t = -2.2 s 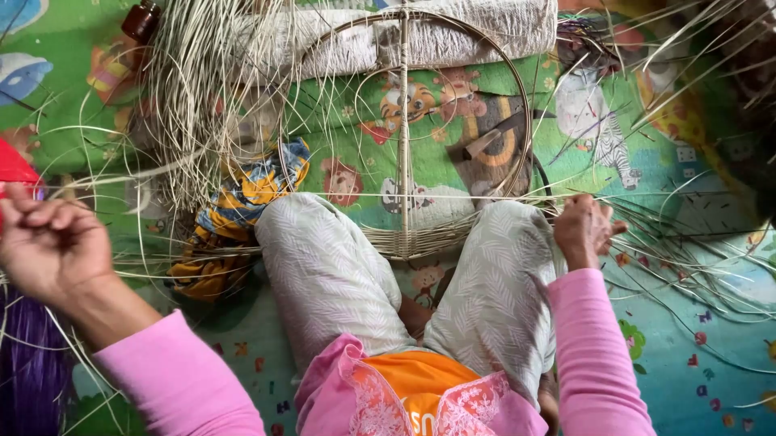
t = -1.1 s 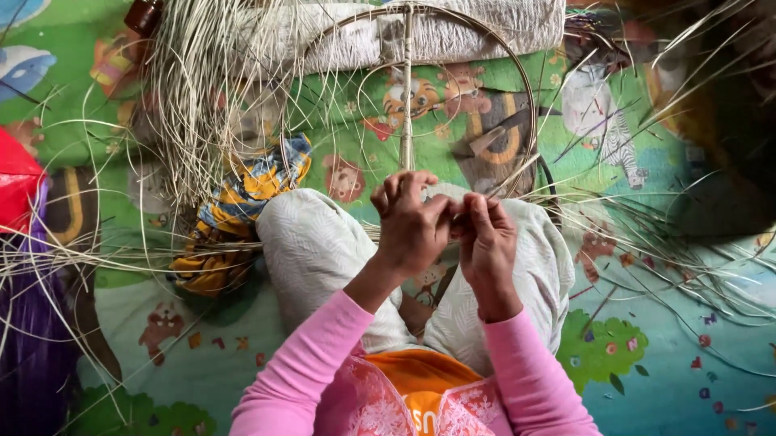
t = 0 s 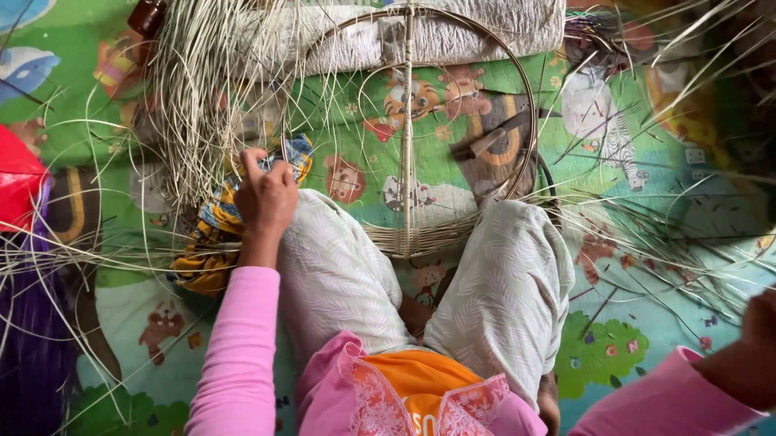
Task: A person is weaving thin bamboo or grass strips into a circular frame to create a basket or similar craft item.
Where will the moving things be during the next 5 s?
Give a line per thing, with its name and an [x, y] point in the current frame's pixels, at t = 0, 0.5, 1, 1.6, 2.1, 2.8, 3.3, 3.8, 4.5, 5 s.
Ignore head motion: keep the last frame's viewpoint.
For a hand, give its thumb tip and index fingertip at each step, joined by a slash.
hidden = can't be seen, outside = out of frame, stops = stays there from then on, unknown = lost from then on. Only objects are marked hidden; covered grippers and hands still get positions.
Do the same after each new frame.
thin bamboo strip: [515, 220] [497, 245] [467, 252] [496, 228] [494, 211] [481, 241] [527, 211] [408, 203] [405, 212] [411, 213]
left hand: [285, 170]/[287, 172] [227, 163]/[226, 168] [449, 215]/[460, 227] [400, 217]/[398, 221] [251, 159]/[255, 170] [180, 175]/[185, 176] [346, 200]/[344, 199] [403, 210]/[402, 216] [381, 206]/[377, 207] [394, 213]/[396, 208]

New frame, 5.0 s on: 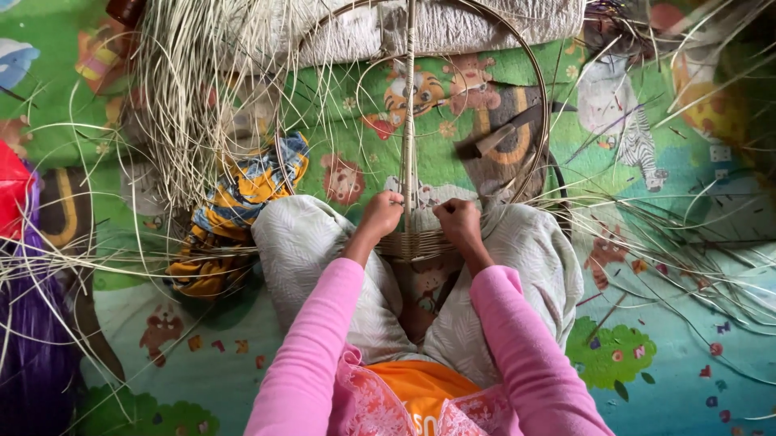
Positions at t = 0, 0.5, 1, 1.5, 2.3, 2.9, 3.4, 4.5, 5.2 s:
thin bamboo strip: [418, 208] [418, 209] [417, 206] [410, 209] [404, 217] [413, 216] [414, 214] [415, 222] [417, 227]
left hand: [400, 210]/[403, 203] [403, 211]/[400, 206] [407, 203]/[403, 208] [399, 204]/[398, 208] [365, 206]/[365, 208] [387, 206]/[388, 193] [393, 209]/[391, 205] [408, 225]/[396, 229] [400, 228]/[394, 235]
right hand: [435, 210]/[439, 212] [434, 211]/[435, 211] [424, 211]/[425, 210] [414, 210]/[420, 211] [430, 219]/[434, 220] [432, 216]/[433, 218] [431, 216]/[434, 217] [426, 222]/[427, 222] [435, 226]/[436, 230]

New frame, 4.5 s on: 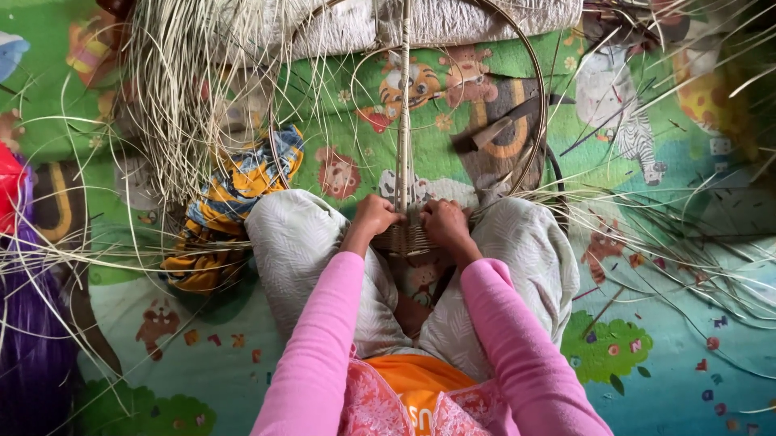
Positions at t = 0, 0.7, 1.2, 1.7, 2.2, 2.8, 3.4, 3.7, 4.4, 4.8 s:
left hand: [405, 218]/[393, 222] [397, 221]/[391, 228] [395, 220]/[391, 227] [389, 221]/[387, 225] [377, 224]/[376, 223] [347, 191]/[349, 191] [384, 219]/[387, 207] [385, 219]/[390, 211] [386, 220]/[390, 213] [380, 196]/[375, 176]
right hand: [423, 215]/[425, 216] [432, 219]/[433, 223] [431, 217]/[432, 210] [415, 226]/[416, 204] [412, 227]/[416, 204] [413, 227]/[417, 206] [409, 226]/[411, 203] [408, 228]/[410, 206] [410, 230]/[412, 211] [426, 208]/[433, 192]

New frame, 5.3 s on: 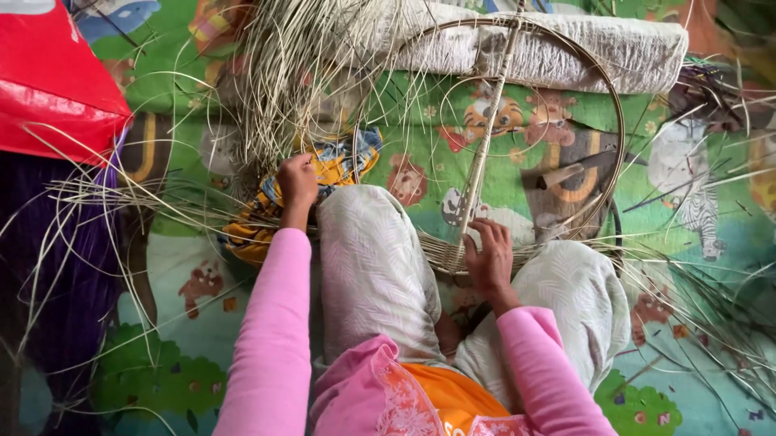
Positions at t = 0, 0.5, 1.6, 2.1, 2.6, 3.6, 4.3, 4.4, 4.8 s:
thin bamboo strip: hidden hidden [286, 133] [452, 232] [520, 239] [515, 246] [534, 248] [521, 236] [498, 231]
left hand: [309, 165]/[313, 155] [298, 163]/[295, 149] [275, 143]/[283, 145] [454, 251]/[465, 233] [425, 233]/[429, 235] [463, 262]/[457, 269] [395, 232]/[396, 238] [380, 208]/[381, 213] [479, 236]/[480, 237]
right hand: [462, 234]/[468, 222] [478, 235]/[483, 227] [472, 229]/[478, 224] [453, 247]/[449, 247] [674, 262]/[650, 237] [575, 236]/[578, 233] [710, 261]/[702, 265] [691, 258]/[691, 256] [520, 230]/[515, 224]

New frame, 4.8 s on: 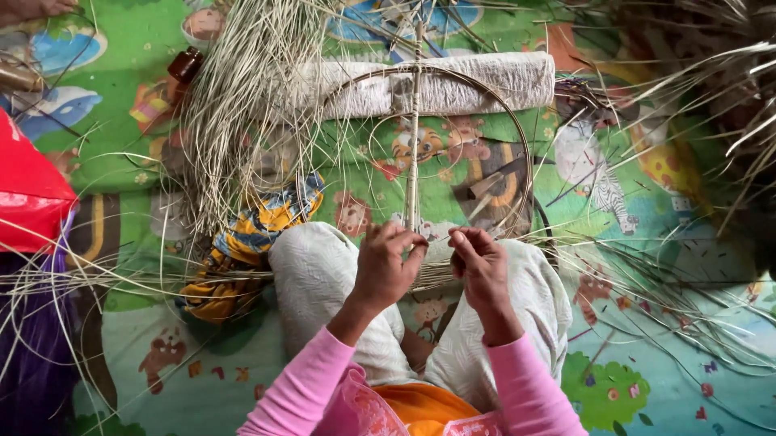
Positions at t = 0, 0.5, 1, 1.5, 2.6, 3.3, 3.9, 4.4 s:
thin bamboo strip: [439, 239] [437, 242] [434, 245] [471, 234] [448, 227] [462, 237] [445, 230] [472, 248]
left hand: [423, 245]/[423, 246] [433, 248]/[437, 248] [425, 247]/[425, 246] [360, 220]/[359, 224] [406, 232]/[405, 234] [259, 198]/[258, 209] [350, 217]/[334, 189] [466, 250]/[466, 250]
right hand: [458, 236]/[454, 232] [443, 246]/[440, 246] [458, 248]/[454, 251] [608, 250]/[607, 255] [508, 232]/[504, 230] [698, 280]/[694, 275] [571, 243]/[570, 247] [498, 239]/[493, 241]

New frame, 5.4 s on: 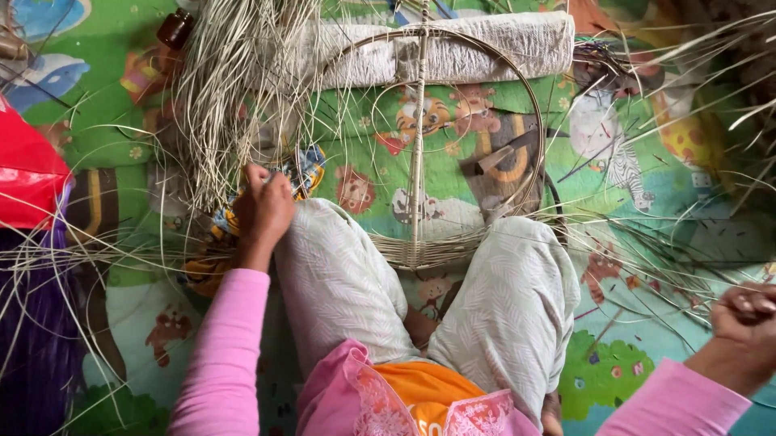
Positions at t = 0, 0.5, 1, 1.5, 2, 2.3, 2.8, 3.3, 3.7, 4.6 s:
thin bamboo strip: [509, 236] [486, 240] [460, 227] [440, 231] [413, 213] [451, 235] [514, 199] [434, 211] [432, 223] [421, 221]
left hand: [280, 185]/[282, 193] [254, 173]/[257, 178] [436, 216]/[442, 215] [438, 230]/[433, 230] [354, 177]/[350, 182] [433, 227]/[422, 232] [400, 208]/[394, 209] [412, 220]/[412, 221] [418, 244]/[422, 223] [408, 221]/[403, 211]
right hand: outside [770, 295]/outside [472, 237]/[454, 235] [440, 237]/[441, 237] [468, 247]/[470, 250] [478, 236]/[475, 234] [626, 162]/[632, 156] [450, 216]/[451, 216] [444, 219]/[440, 222] [435, 226]/[431, 220]

